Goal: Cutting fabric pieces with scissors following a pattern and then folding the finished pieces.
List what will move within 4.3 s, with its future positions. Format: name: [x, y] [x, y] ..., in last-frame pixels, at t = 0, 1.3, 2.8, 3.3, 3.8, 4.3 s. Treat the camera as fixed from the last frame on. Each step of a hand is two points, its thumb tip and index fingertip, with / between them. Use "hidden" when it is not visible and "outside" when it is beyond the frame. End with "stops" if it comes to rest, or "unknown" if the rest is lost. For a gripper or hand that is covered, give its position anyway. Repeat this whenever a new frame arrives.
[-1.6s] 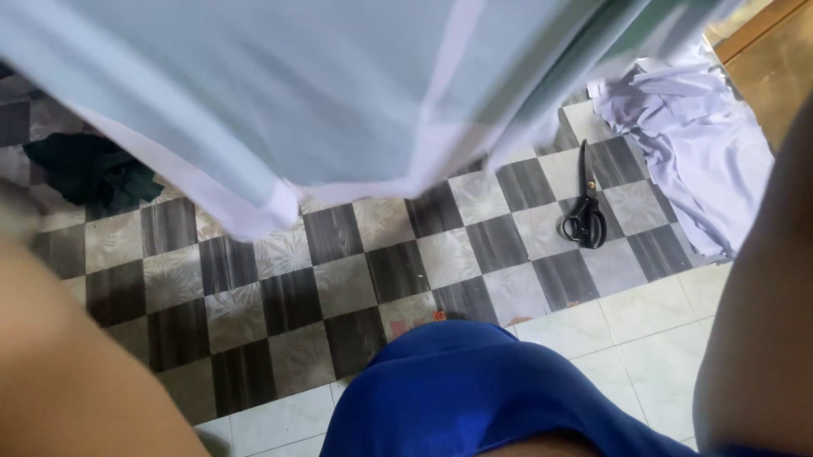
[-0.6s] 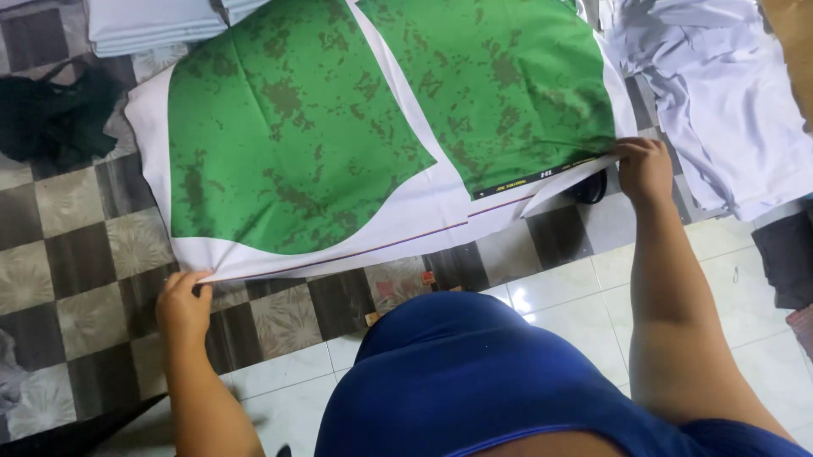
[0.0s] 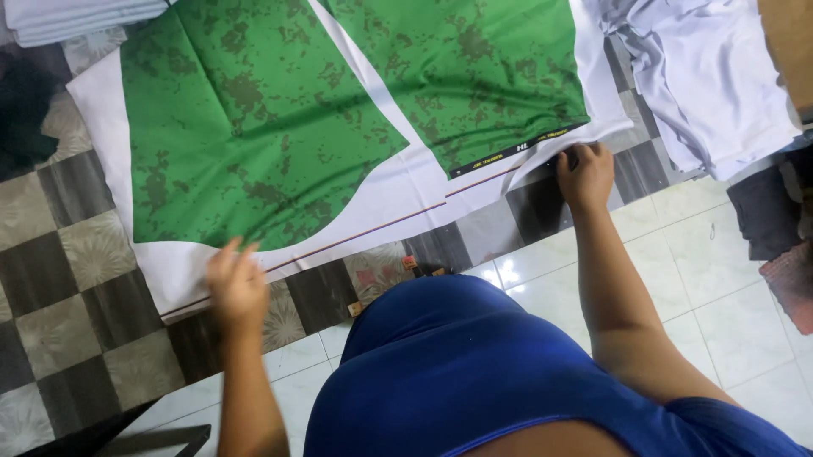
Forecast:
black tailor's scissors: [572, 157] [588, 278] [417, 262] [376, 215] [364, 198] [364, 201]
left hand: [252, 265]/[253, 246] [377, 254]/[379, 225] [413, 258]/[422, 231] [411, 259]/[417, 231] [409, 254]/[414, 225] [404, 249]/[412, 230]
right hand: [563, 156]/[574, 148] [629, 322]/[622, 298] [459, 293]/[464, 301] [449, 253]/[456, 267] [447, 240]/[448, 256] [445, 242]/[444, 260]

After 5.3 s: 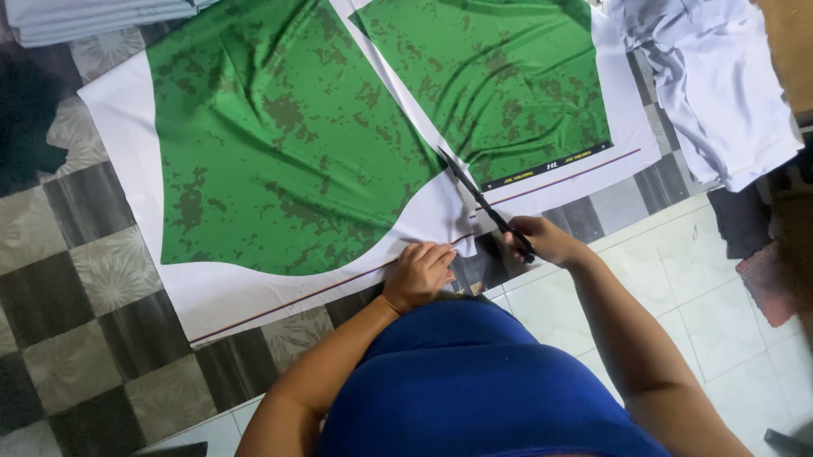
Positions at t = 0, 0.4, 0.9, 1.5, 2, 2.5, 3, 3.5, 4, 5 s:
black tailor's scissors: [490, 212] [470, 177] [464, 169] [468, 174] [459, 156] [449, 145] [447, 145] [428, 131] [416, 109] [410, 102]
green printed fabric panel with white border: [286, 150] [292, 150] [299, 154] [304, 153] [305, 149] [304, 148] [310, 147] [306, 151] [306, 153] [298, 156]
left hand: [449, 268]/[456, 252] [451, 271]/[455, 258] [446, 268]/[457, 259] [447, 251]/[449, 246] [448, 256]/[449, 251] [446, 255]/[448, 250] [445, 258]/[447, 252] [444, 260]/[447, 255] [445, 263]/[447, 258] [350, 252]/[312, 240]
right hand: [500, 236]/[508, 242] [479, 193]/[483, 207] [471, 185]/[476, 199] [477, 183]/[480, 201] [463, 168]/[468, 184] [457, 154]/[461, 173] [458, 156]/[462, 176] [429, 148]/[437, 161] [417, 118]/[423, 138] [405, 115]/[414, 127]

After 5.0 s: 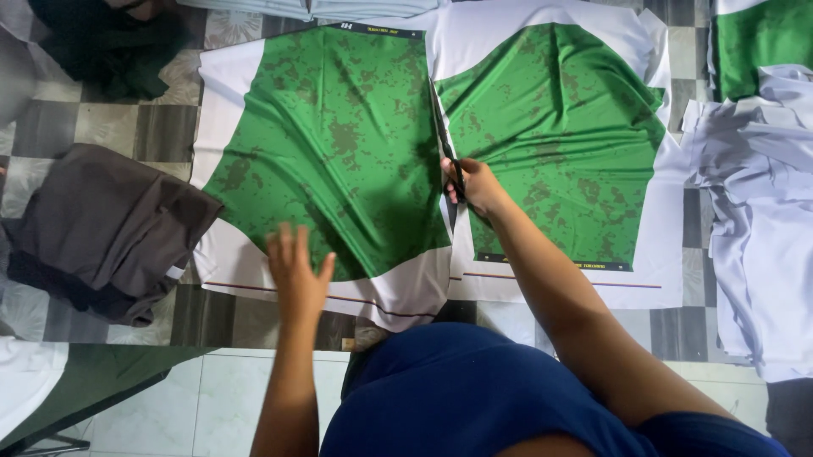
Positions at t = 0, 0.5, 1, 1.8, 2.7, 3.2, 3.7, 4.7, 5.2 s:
black tailor's scissors: [448, 151] [441, 133] [438, 125] [433, 119] [437, 94] [474, 167] [695, 208] [667, 267] [667, 267]
green printed fabric panel with white border: [330, 159] [334, 166] [331, 172] [320, 194] [318, 201] [317, 202] [314, 202] [350, 302] [379, 157]
green printed fabric panel with white border: [559, 149] [559, 149] [559, 149] [559, 149] [559, 149] [559, 149] [615, 151] [609, 179] [609, 179]
left hand: [334, 257]/[306, 232] [318, 292]/[265, 262] [316, 300]/[261, 272] [291, 327]/[239, 292] [279, 334]/[226, 294] [307, 315]/[275, 275] [387, 309]/[396, 299] outside [32, 39]/outside
right hand: [438, 160]/[445, 174] [429, 136]/[432, 158] [425, 136]/[429, 155] [430, 133]/[432, 159] [436, 104]/[436, 131] [484, 205]/[490, 194] [669, 237]/[695, 241] [499, 185]/[491, 165] unknown

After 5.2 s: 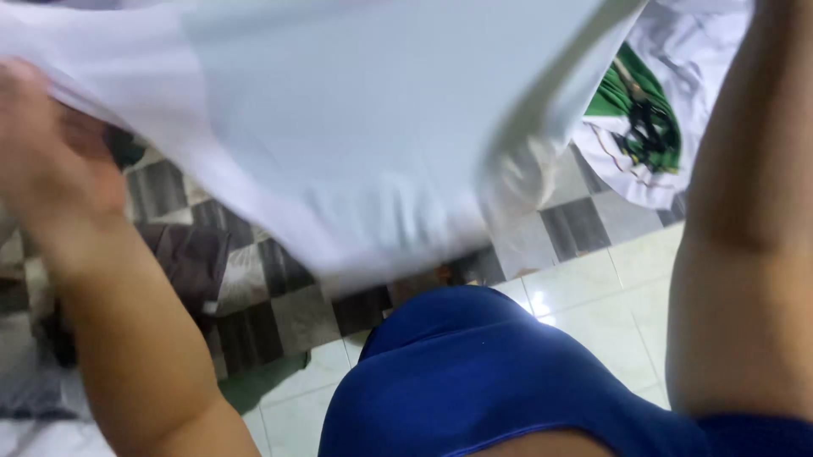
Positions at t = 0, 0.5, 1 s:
green printed fabric panel with white border: [356, 127] [469, 162] [443, 184]
left hand: [40, 82]/[32, 50] [146, 215]/[154, 194] [259, 258]/[263, 260]

